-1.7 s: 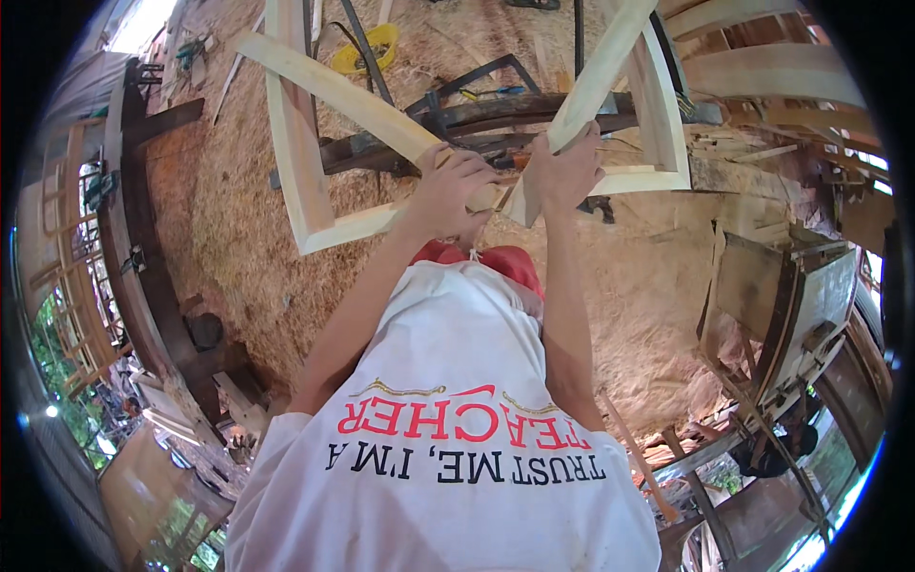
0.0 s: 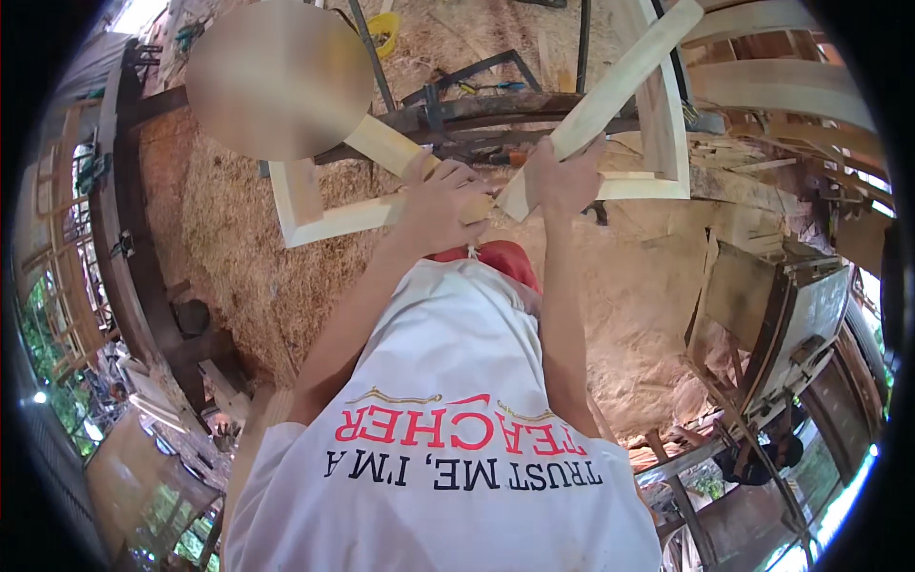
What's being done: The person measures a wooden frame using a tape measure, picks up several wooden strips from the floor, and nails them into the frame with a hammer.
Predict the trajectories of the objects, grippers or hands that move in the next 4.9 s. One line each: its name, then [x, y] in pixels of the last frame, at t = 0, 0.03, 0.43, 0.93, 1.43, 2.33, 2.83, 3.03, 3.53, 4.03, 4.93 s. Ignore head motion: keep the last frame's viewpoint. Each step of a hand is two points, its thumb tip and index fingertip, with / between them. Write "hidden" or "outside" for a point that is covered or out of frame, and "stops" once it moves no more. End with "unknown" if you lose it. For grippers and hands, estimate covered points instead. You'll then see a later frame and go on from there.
long pale wooden strip: [366, 136] [366, 136] [332, 125] [318, 115] [342, 117] [336, 118] [324, 116] [307, 115] [104, 231] [234, 206] [356, 139]
long pale wooden strip: [615, 90] [613, 91] [607, 98] [613, 93] [607, 96] [603, 101] [614, 91] [612, 92] [625, 80] [583, 126] [583, 126]
left hand: [486, 223]/[487, 191] [486, 222]/[486, 191] [451, 245]/[454, 204] [431, 240]/[448, 191] [463, 227]/[481, 185] [475, 227]/[484, 190] [498, 209]/[483, 183] [481, 231]/[469, 186] unknown
right hand: [544, 143]/[606, 138] [544, 143]/[606, 139] [543, 142]/[605, 136] [543, 143]/[604, 136] [545, 144]/[605, 138] [547, 141]/[607, 136] [549, 140]/[605, 137] [549, 138]/[604, 134] [562, 127]/[620, 130] [447, 132]/[421, 137] [475, 219]/[474, 215]

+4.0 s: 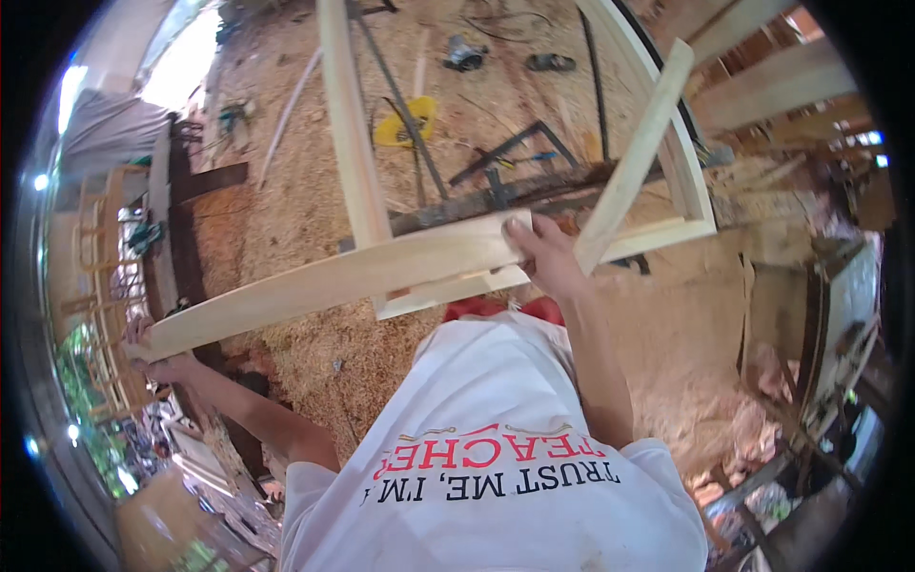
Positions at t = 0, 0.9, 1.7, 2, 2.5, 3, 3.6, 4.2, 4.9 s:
long pale wooden strip: [336, 279] [428, 220] [444, 209] [448, 213] [451, 214] [444, 211] [444, 212] [462, 216] [508, 233]
left hand: [135, 355]/[135, 333] [295, 155]/[301, 152] [500, 249]/[508, 219] [542, 301]/[561, 259] [540, 298]/[556, 260] [537, 295]/[555, 260] [546, 269]/[541, 255] [552, 258]/[544, 246] [596, 288]/[595, 277]
right hand: [521, 211]/[498, 217] [544, 283]/[542, 280] [585, 292]/[594, 286] [584, 278]/[593, 269] [581, 274]/[591, 263] [581, 273]/[590, 263] [581, 275]/[589, 264] [579, 278]/[587, 266] [617, 343]/[618, 340]

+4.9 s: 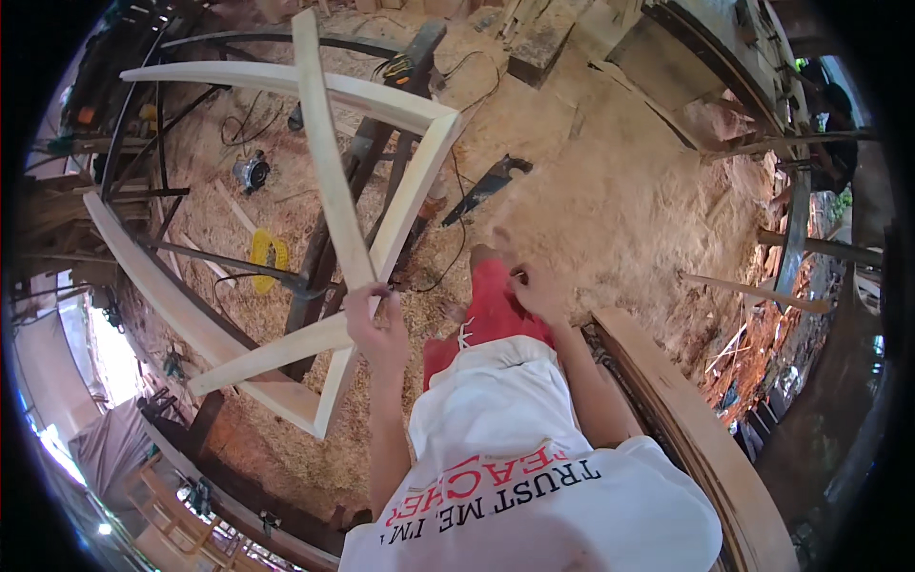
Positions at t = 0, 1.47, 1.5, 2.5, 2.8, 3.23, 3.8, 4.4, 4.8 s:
left hand: [395, 297]/[384, 291] [453, 116]/[450, 116] [455, 114]/[453, 114] [430, 133]/[425, 135] [433, 131]/[428, 134] [429, 128]/[424, 131] [491, 123]/[491, 128] [505, 239]/[510, 233] [440, 345]/[445, 341]
right hand: [513, 280]/[516, 273] [558, 184]/[565, 181] [559, 183]/[566, 180] [560, 189]/[568, 185] [560, 187]/[569, 185] [561, 205]/[570, 201] [546, 223]/[557, 220] [528, 238]/[531, 233] [476, 295]/[473, 288]

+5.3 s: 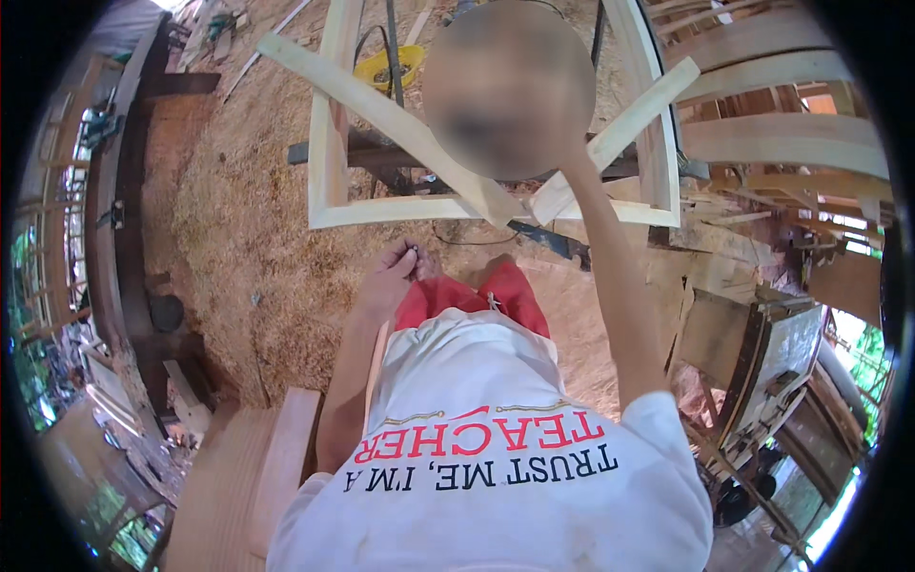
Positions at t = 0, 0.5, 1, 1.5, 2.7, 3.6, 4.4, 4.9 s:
claw hammer with wooden handle: [515, 128] [530, 123] [493, 23] [597, 291] [538, 260] [573, 263] [554, 315] [542, 315]
small metal nail: hidden hidden hidden hidden hidden [544, 238] [548, 201] [549, 204]
left hand: [412, 251]/[419, 251] [401, 251]/[408, 246] [411, 167]/[422, 176] [545, 167]/[543, 176] [508, 236]/[496, 249] [529, 233]/[537, 235] [540, 208]/[547, 207] [539, 209]/[550, 208]
right hand: [526, 113]/[523, 104] [502, 131]/[496, 123] [459, 25]/[478, 9] [611, 279]/[593, 284] [509, 255]/[525, 242] [547, 251]/[560, 252] [548, 314]/[541, 315] [522, 324]/[515, 329]

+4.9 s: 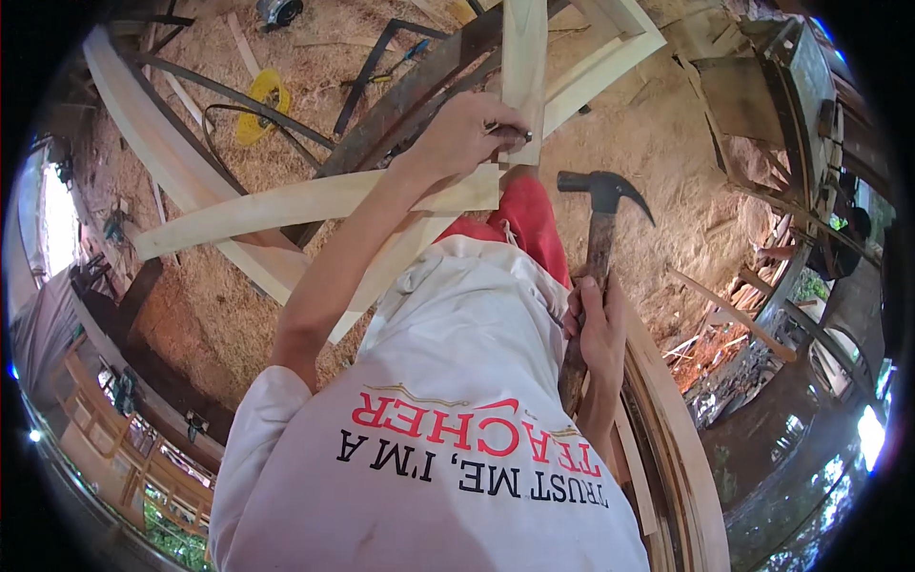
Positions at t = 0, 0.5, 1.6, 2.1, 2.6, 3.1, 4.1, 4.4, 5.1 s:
long pale wooden strip: [525, 50] [525, 50] [526, 32] [529, 35] [533, 43] [534, 46] [528, 30] [529, 18] [532, 13]
claw hammer with wooden handle: [599, 255] [600, 229] [616, 255] [615, 259] [610, 261] [608, 262] [579, 225] [705, 327] [756, 351]
left hand: [514, 142]/[524, 131] [511, 140]/[523, 129] [490, 123]/[549, 117] [497, 122]/[546, 114] [508, 122]/[543, 120] [517, 121]/[540, 119] [496, 122]/[542, 112] [495, 122]/[542, 112] [498, 114]/[548, 109]
right hand: [586, 277]/[583, 285] [579, 256]/[593, 254] [600, 282]/[600, 296] [596, 289]/[595, 295] [592, 290]/[595, 297] [589, 295]/[593, 298] [563, 262]/[580, 262] [573, 298]/[586, 269] [618, 288]/[623, 274]

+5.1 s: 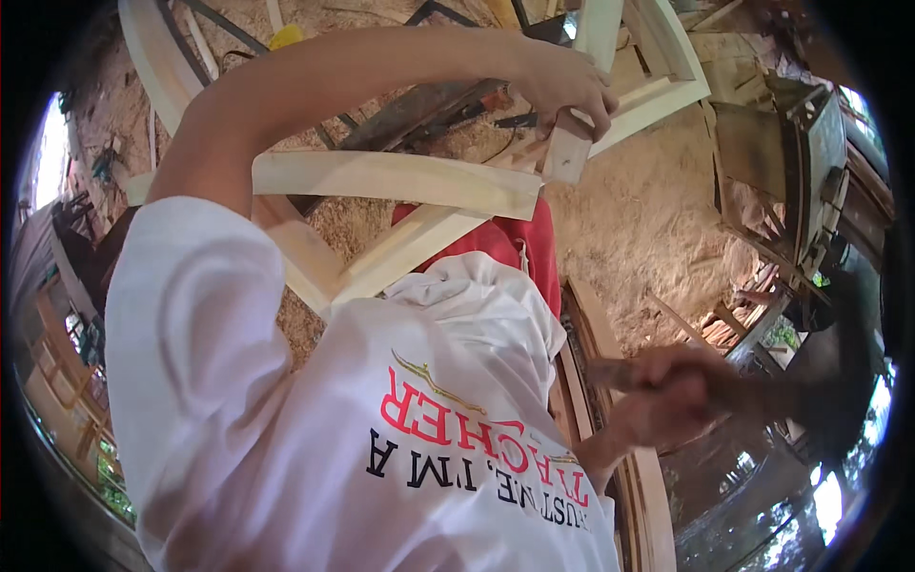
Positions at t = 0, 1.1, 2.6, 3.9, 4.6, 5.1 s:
long pale wooden strip: [598, 36] [578, 85] stops
claw hammer with wooden handle: [743, 393] [630, 270] [613, 285] [591, 284] [610, 298] [599, 305]
small metal nail: hidden hidden [508, 184] [516, 179] [527, 179] [529, 186]
left hand: [540, 124]/[590, 131] [506, 184]/[497, 169] [497, 189]/[506, 176] [504, 178]/[514, 167] [508, 185]/[521, 174] [512, 194]/[525, 179]
right hand: [634, 318]/[638, 306] [612, 283]/[605, 291] [597, 296]/[591, 308] [567, 308]/[588, 292] [587, 319]/[585, 327] [570, 324]/[595, 305]

